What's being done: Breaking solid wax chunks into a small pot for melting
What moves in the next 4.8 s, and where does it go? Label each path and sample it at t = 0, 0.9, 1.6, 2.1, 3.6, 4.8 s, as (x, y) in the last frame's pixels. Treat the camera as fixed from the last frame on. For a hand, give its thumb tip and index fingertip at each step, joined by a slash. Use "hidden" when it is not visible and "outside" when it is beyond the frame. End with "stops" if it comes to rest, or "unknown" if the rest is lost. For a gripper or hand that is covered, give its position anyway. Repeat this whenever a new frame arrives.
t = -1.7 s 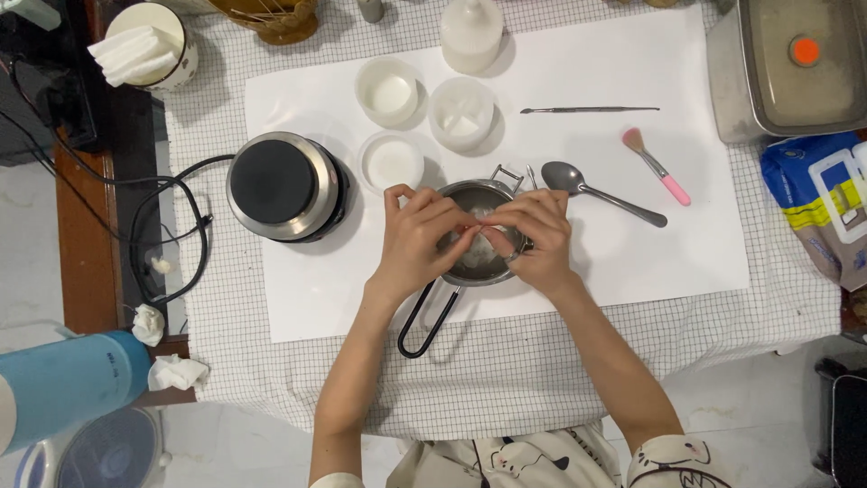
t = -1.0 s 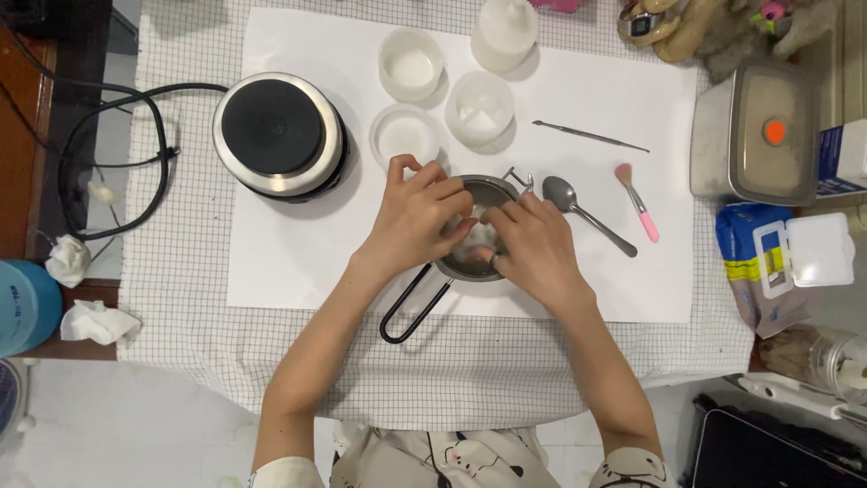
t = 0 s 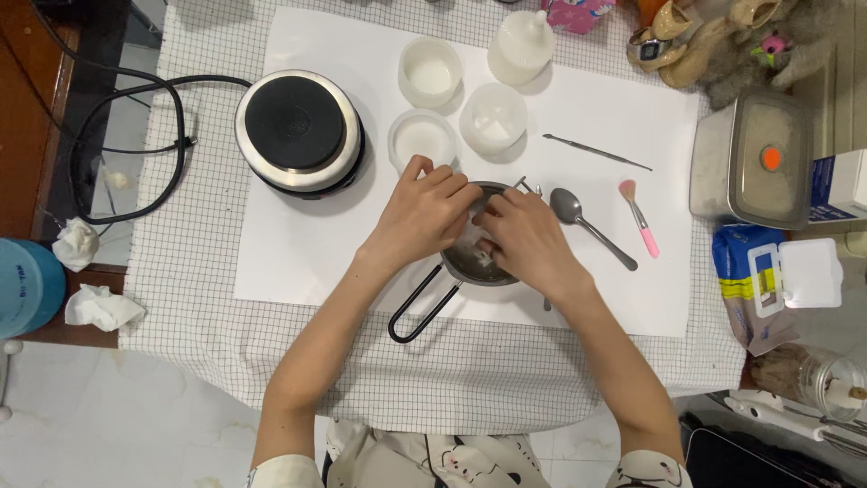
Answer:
white wax chunk: (478, 220) (497, 229) (509, 235) (500, 225) (510, 226) (505, 236)
left hand: (466, 203)/(466, 202) (490, 229)/(485, 233) (496, 229)/(496, 236) (499, 227)/(498, 228) (511, 231)/(516, 230) (508, 233)/(503, 238)
right hand: (492, 247)/(488, 230) (500, 226)/(500, 237) (524, 226)/(517, 238) (499, 234)/(514, 225) (507, 225)/(516, 219) (497, 236)/(503, 235)

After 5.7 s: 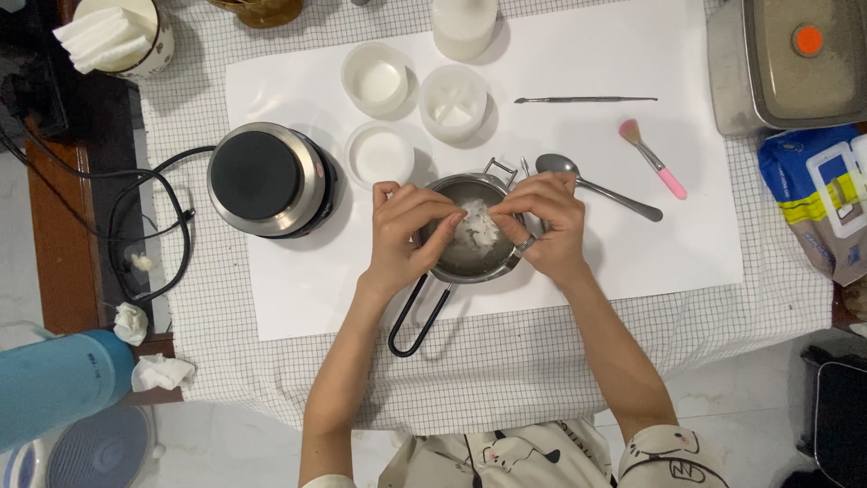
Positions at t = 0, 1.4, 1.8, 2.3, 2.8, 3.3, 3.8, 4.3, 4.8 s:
white wax chunk: (477, 214) (457, 227) (459, 224) (477, 228) (483, 228) (476, 230) (460, 209) (489, 226) (487, 231)
left hand: (461, 213)/(465, 216) (451, 226)/(438, 236) (449, 229)/(435, 235) (449, 234)/(446, 237) (453, 232)/(456, 233) (474, 229)/(466, 237) (458, 213)/(461, 218) (466, 232)/(485, 224) (481, 234)/(483, 235)
right hand: (491, 211)/(493, 211) (474, 234)/(475, 232) (471, 234)/(482, 234) (475, 225)/(485, 227) (480, 226)/(490, 228) (477, 230)/(483, 229) (491, 222)/(497, 222) (491, 229)/(493, 235) (489, 227)/(491, 235)

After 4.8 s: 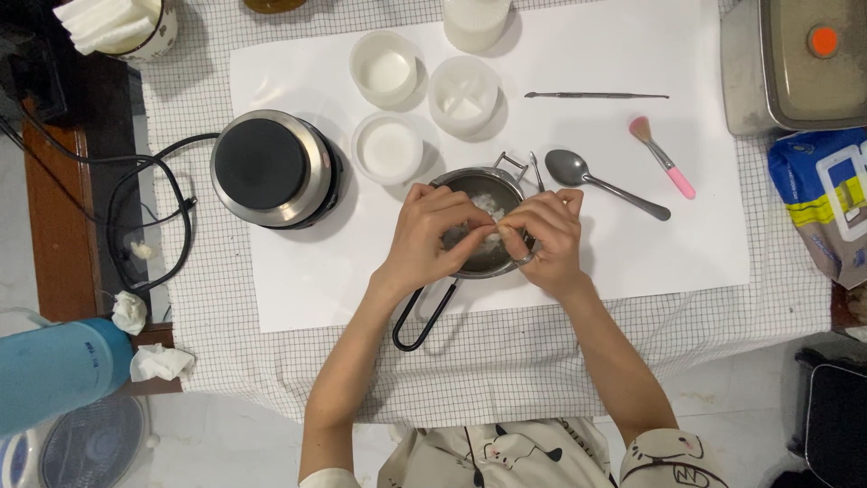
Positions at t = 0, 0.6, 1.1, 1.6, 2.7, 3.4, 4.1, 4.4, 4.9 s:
white wax chunk: (496, 226) (502, 222) (494, 227) (478, 216) (501, 234) (493, 223) (494, 230) (493, 238) (497, 240)
left hand: (490, 230)/(492, 230) (478, 220)/(481, 226) (492, 237)/(496, 222) (474, 221)/(473, 217) (508, 251)/(506, 227) (484, 230)/(485, 234) (492, 234)/(480, 239) (509, 263)/(496, 238) (502, 250)/(497, 241)
right hand: (498, 222)/(499, 231) (515, 220)/(507, 226) (497, 225)/(500, 225) (506, 224)/(517, 235) (497, 223)/(504, 231) (512, 239)/(497, 227) (491, 223)/(495, 225) (494, 227)/(499, 238) (501, 230)/(507, 247)

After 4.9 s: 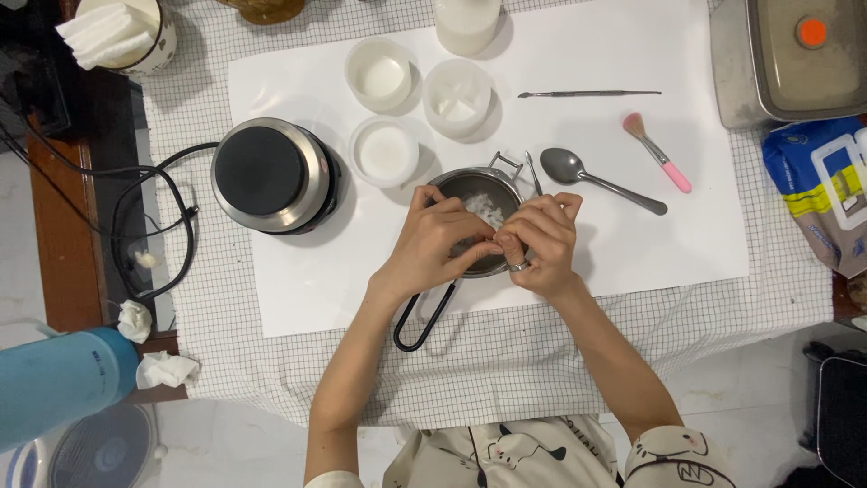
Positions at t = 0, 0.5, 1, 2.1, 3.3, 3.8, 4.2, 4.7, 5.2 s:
white wax chunk: (494, 239) (486, 223) (489, 228) (491, 227) (494, 216) (495, 220) (493, 228) (489, 228) (486, 223)
left hand: (499, 248)/(494, 240) (483, 232)/(483, 239) (490, 227)/(481, 238) (485, 226)/(485, 232) (478, 232)/(474, 225) (490, 234)/(496, 231) (486, 237)/(486, 237) (478, 232)/(480, 234) (475, 229)/(477, 232)
right hand: (497, 228)/(504, 245) (507, 244)/(484, 221) (485, 233)/(491, 233) (490, 224)/(496, 226) (501, 213)/(498, 213) (495, 222)/(499, 214) (498, 220)/(500, 227) (503, 217)/(505, 224) (492, 223)/(496, 224)

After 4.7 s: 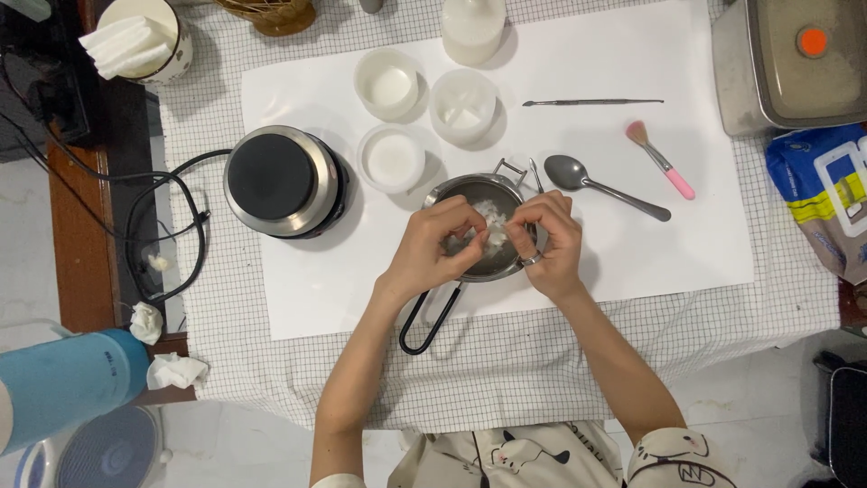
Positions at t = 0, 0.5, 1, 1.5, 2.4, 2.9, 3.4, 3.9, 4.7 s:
white wax chunk: (494, 232) (492, 227) (473, 220) (481, 226) (489, 228) (463, 199) (487, 220) (497, 226) (497, 221)
left hand: (484, 235)/(486, 238) (481, 233)/(483, 235) (472, 224)/(471, 227) (475, 224)/(474, 226) (484, 230)/(486, 230) (458, 204)/(463, 203) (481, 219)/(483, 219) (478, 227)/(479, 225) (493, 227)/(498, 225)
right hand: (509, 221)/(510, 229) (498, 227)/(502, 228) (495, 235)/(499, 240) (489, 231)/(496, 232) (489, 231)/(495, 234) (503, 230)/(508, 235) (495, 230)/(505, 230) (502, 217)/(503, 222) (498, 223)/(504, 222)

